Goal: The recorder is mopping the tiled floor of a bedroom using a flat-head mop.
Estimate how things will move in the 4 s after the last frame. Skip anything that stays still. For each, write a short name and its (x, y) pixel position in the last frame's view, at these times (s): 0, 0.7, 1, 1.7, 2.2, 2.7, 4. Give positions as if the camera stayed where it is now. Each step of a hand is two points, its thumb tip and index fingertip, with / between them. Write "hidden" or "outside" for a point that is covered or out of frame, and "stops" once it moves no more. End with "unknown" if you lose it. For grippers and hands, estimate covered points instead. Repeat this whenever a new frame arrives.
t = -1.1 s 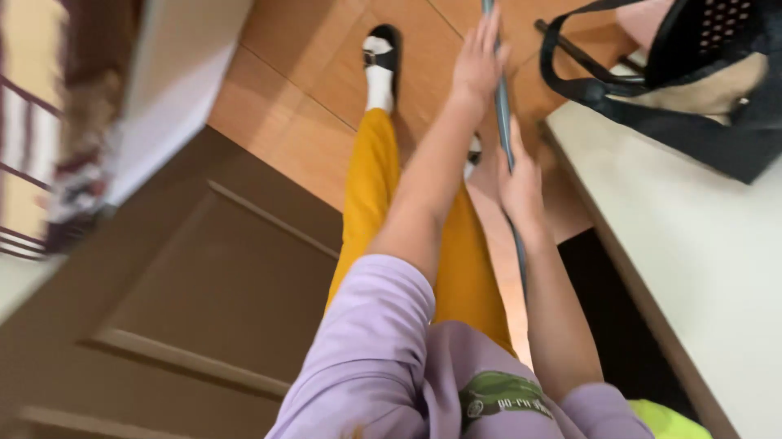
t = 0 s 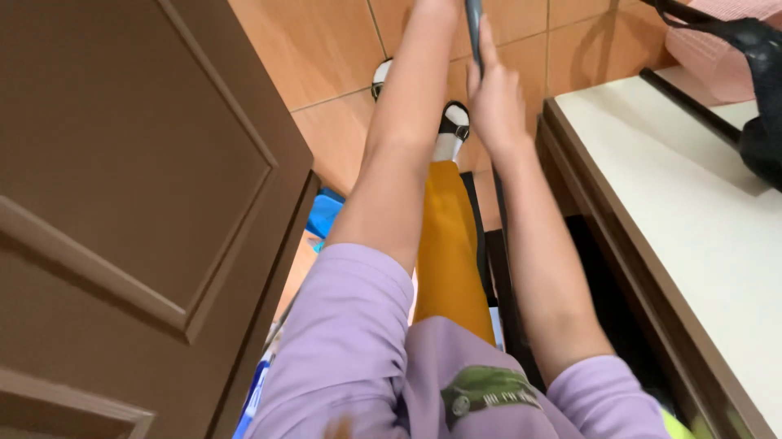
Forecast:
flat-head mop with gray handle: (474, 30) (452, 95) (381, 24) (477, 136) (432, 168) (498, 231) outside
left hand: (483, 23)/outside (444, 58)/(449, 46) (371, 5)/outside (456, 104)/(472, 89) (402, 135)/(411, 119) (493, 202)/(505, 192) (333, 413)/(333, 397)
right hand: (476, 77)/(489, 29) (458, 157)/(463, 116) (388, 81)/(382, 33) (497, 204)/(500, 166) (478, 234)/(445, 196) (502, 299)/(511, 296) outside

